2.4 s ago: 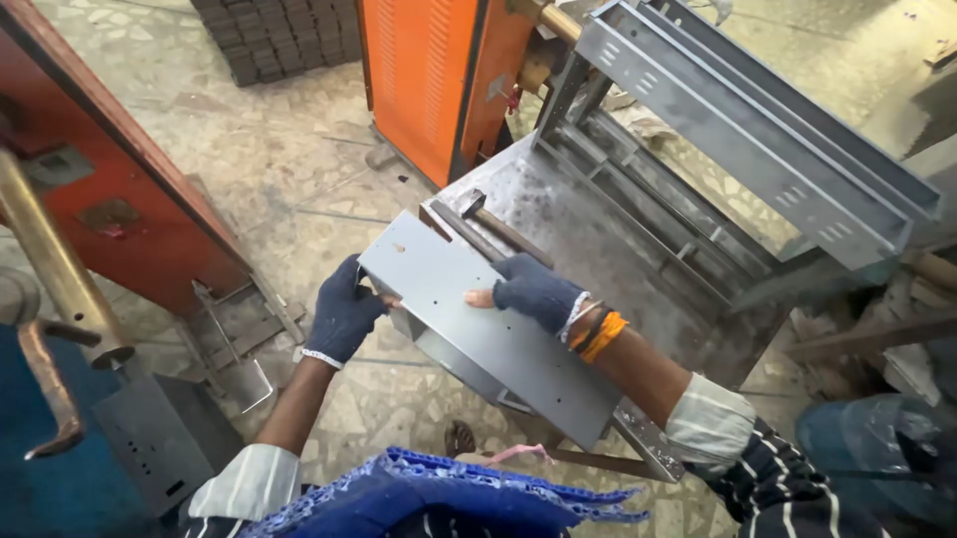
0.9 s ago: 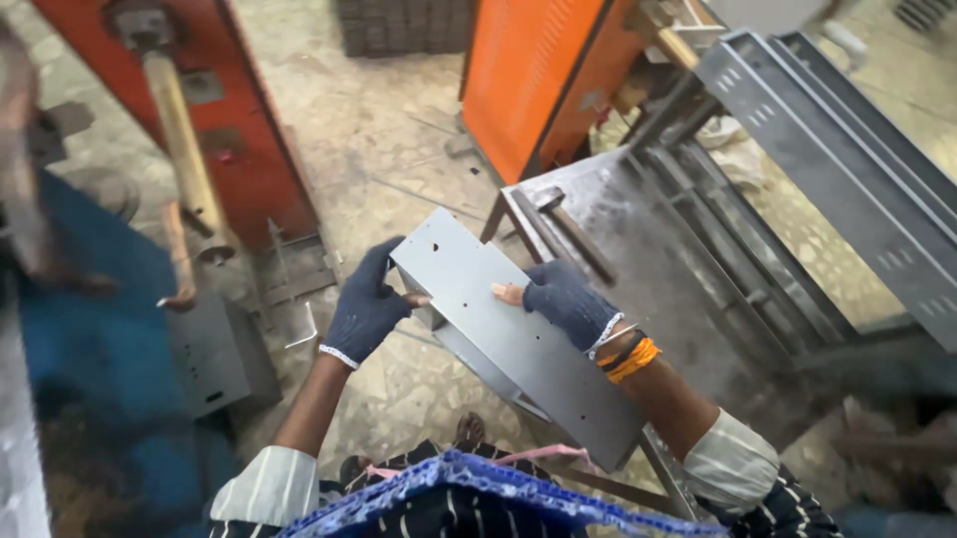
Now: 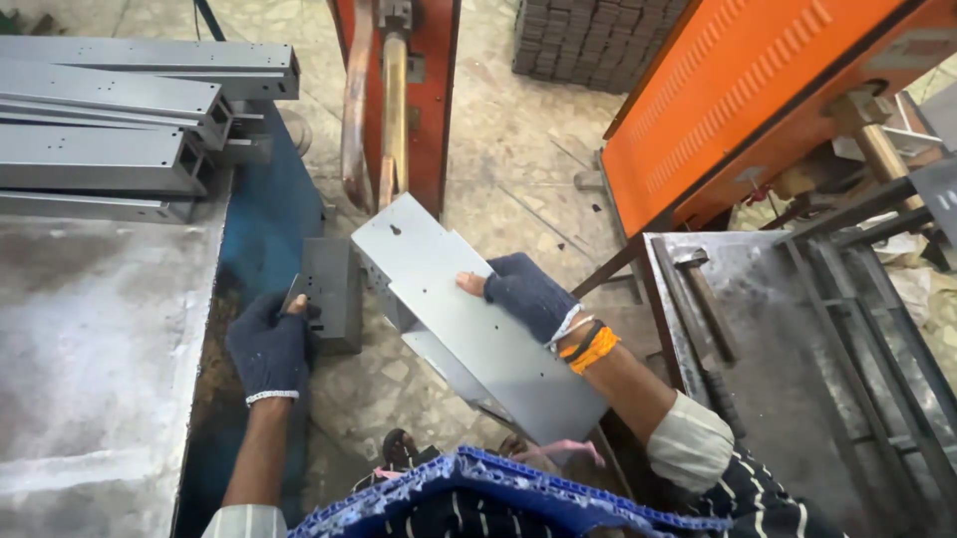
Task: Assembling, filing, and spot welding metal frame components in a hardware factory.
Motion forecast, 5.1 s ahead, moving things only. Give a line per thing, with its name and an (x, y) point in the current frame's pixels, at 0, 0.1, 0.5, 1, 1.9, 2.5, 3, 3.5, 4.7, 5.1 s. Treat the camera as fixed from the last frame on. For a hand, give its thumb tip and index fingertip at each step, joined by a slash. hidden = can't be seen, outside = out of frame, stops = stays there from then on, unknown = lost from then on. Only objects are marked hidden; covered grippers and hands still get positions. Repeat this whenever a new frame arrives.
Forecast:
grey sheet-metal frame: (471, 326) (470, 320) (461, 310) (449, 311) (436, 316) (450, 311) (460, 308) (460, 312) (467, 302) (468, 310)
small flat metal strip: (290, 293) (289, 290) (345, 237) (358, 226) (348, 223) (351, 227) (348, 231) (351, 234) (366, 241) (369, 249)
left hand: (301, 298)/(297, 296) (300, 295)/(304, 291) (346, 242)/(351, 224) (353, 230)/(363, 219) (349, 227)/(344, 195) (363, 221)/(363, 210) (362, 230)/(362, 215) (365, 232)/(361, 223) (395, 237)/(358, 213) (409, 249)/(359, 222)
right hand: (463, 279)/(472, 300) (461, 270)/(475, 292) (457, 263)/(475, 280) (401, 314)/(421, 211) (402, 305)/(409, 211) (407, 304)/(403, 210) (413, 303)/(409, 207) (413, 304)/(411, 209) (403, 288)/(414, 203) (409, 299)/(415, 214)

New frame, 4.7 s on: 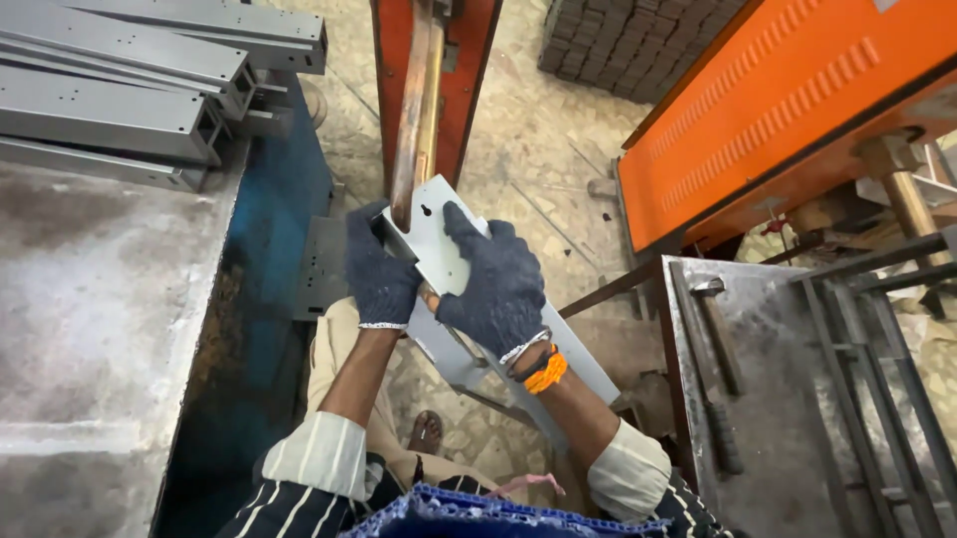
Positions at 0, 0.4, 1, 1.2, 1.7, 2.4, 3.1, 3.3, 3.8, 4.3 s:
grey sheet-metal frame: (490, 317) (490, 325) (489, 322) (489, 323) (492, 325) (489, 319) (480, 315) (483, 318) (510, 289) (514, 283)
small flat metal strip: (392, 239) (394, 247) (395, 250) (395, 247) (399, 248) (397, 250) (387, 241) (389, 245) (408, 262) (411, 260)
left hand: (422, 238)/(387, 209) (435, 252)/(388, 219) (434, 248)/(390, 215) (439, 253)/(389, 214) (425, 247)/(391, 214) (431, 254)/(390, 217) (420, 238)/(381, 211) (428, 258)/(381, 210) (453, 262)/(396, 218) (452, 264)/(398, 223)
right hand: (428, 296)/(452, 210) (433, 308)/(451, 221) (427, 308)/(452, 220) (427, 311)/(451, 221) (423, 301)/(454, 218) (431, 308)/(452, 217) (421, 300)/(441, 209) (427, 299)/(443, 212) (450, 289)/(458, 212) (459, 290)/(457, 209)

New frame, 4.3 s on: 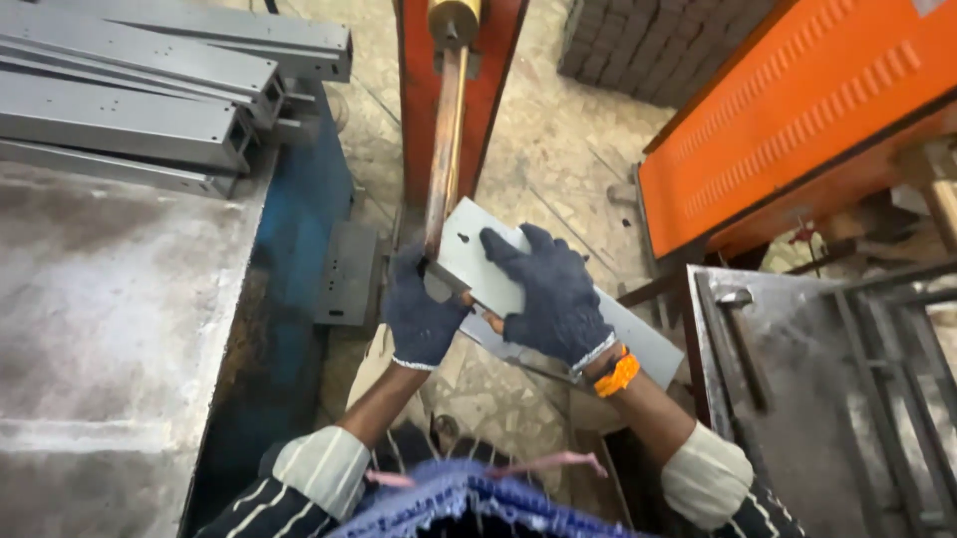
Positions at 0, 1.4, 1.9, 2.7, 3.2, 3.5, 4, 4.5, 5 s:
grey sheet-metal frame: (541, 308) (513, 379) (527, 422) (531, 443) (503, 390) (502, 384) (413, 373) (384, 365) (362, 381)
small flat metal strip: (438, 282) hidden (417, 336) (409, 308) (411, 301) (407, 299) (440, 275) (429, 282) (415, 291)
left hand: (479, 287)/(426, 245) (452, 327)/(428, 260) (400, 365)/(418, 321) (386, 316)/(400, 319) (392, 313)/(399, 320) (390, 312)/(391, 324) (429, 307)/(423, 303) (394, 330)/(393, 309) (396, 315)/(384, 296)
right hand: (486, 314)/(486, 235) (459, 355)/(518, 252) (471, 401)/(519, 324) (498, 482)/(585, 405) (584, 435)/(700, 342) (589, 422)/(687, 321) (527, 410)/(543, 342) (468, 385)/(491, 363) (441, 393)/(455, 355)

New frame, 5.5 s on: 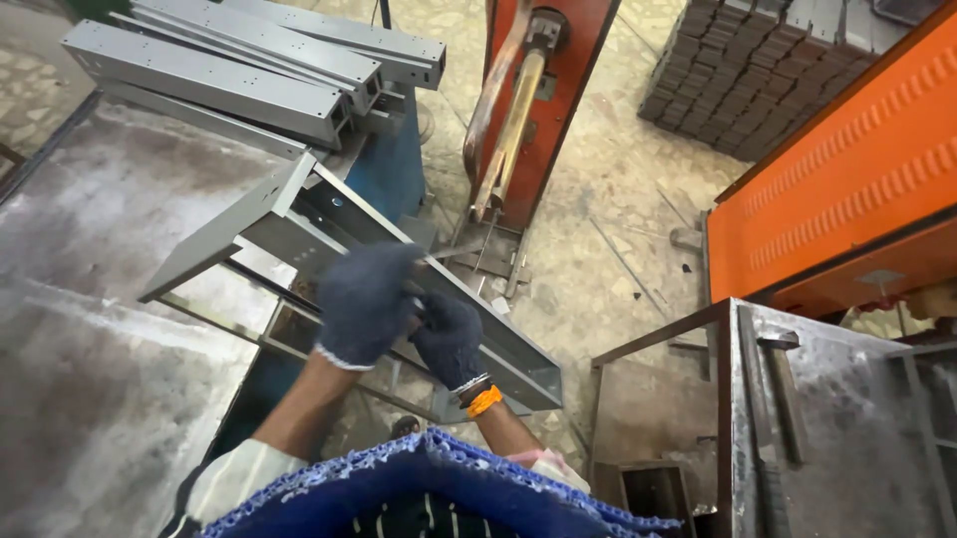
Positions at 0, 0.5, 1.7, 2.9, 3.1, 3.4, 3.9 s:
grey sheet-metal frame: (359, 291) (353, 327) (410, 351) (402, 260) stops
small flat metal strip: (453, 251) hidden (416, 254) (434, 167) (435, 173) (435, 171) (434, 164)
left hand: (414, 282)/(419, 255) (244, 229)/(250, 236) (395, 260)/(395, 278) (414, 170)/(420, 185) stops
right hand: (404, 318)/(414, 297) (411, 328)/(447, 336) (519, 313)/(513, 300) (460, 229)/(508, 173) (460, 230)/(501, 175) (456, 230)/(500, 182) (455, 237)/(501, 184)

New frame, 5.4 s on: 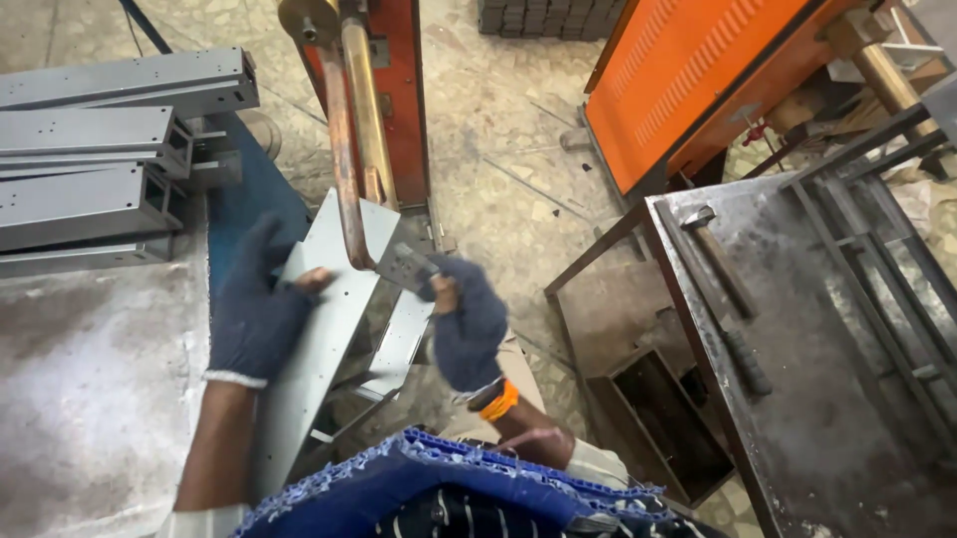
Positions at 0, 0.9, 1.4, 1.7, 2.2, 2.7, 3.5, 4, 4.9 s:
grey sheet-metal frame: (326, 344) (326, 343) (328, 343) (325, 341) (326, 343) (322, 347) (317, 369) (322, 359) (318, 360)
small flat metal strip: (405, 267) (395, 259) (391, 257) (388, 255) (395, 260) (393, 258) (385, 278) (388, 274) (378, 278)
left hand: (317, 271)/(270, 213) (339, 268)/(305, 231) (342, 269)/(306, 232) (339, 268)/(309, 231) (339, 268)/(304, 234) (333, 272)/(304, 241) (326, 291)/(295, 258) stops
right hand: (436, 282)/(427, 264) (408, 213)/(394, 206) (400, 210)/(382, 200) (397, 212)/(380, 201) (386, 277)/(380, 197) (352, 274)/(382, 207) (353, 292)/(377, 228) (374, 295)/(378, 227) (381, 247)/(367, 227)

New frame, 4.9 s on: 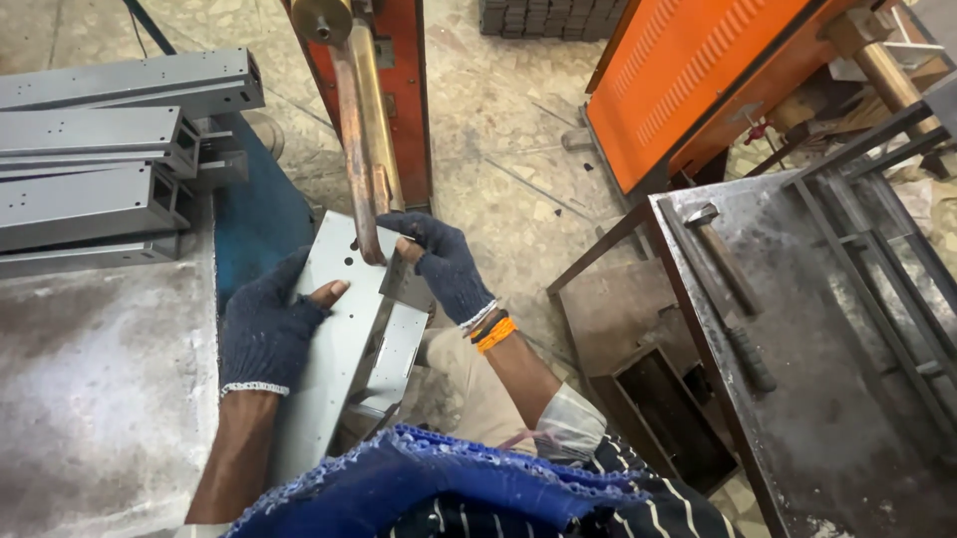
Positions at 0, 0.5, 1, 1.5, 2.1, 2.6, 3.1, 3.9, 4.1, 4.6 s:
grey sheet-metal frame: (336, 353) (337, 359) (331, 356) (333, 357) (326, 361) (328, 345) (306, 347) (263, 352) (261, 354) (271, 364)
small flat metal strip: (395, 272) (403, 274) (405, 274) (405, 274) (403, 277) (411, 252) (435, 282) hidden hidden hidden
left hand: (345, 288)/(310, 254) (349, 289)/(314, 256) (347, 286)/(316, 256) (348, 291)/(314, 259) (346, 289)/(318, 259) (349, 260)/(331, 234) (344, 259)/(320, 238) (322, 254)/(295, 263) (319, 251)/(296, 260) (321, 258)/(296, 279)
right hand: (397, 241)/(384, 222) (372, 291)/(394, 225) (372, 292)/(397, 225) (371, 296)/(396, 227) (368, 292)/(399, 230) (387, 269)/(404, 204) (420, 308)/(401, 212) (384, 341)/(396, 242) (389, 340)/(396, 243) (408, 324)/(395, 238)

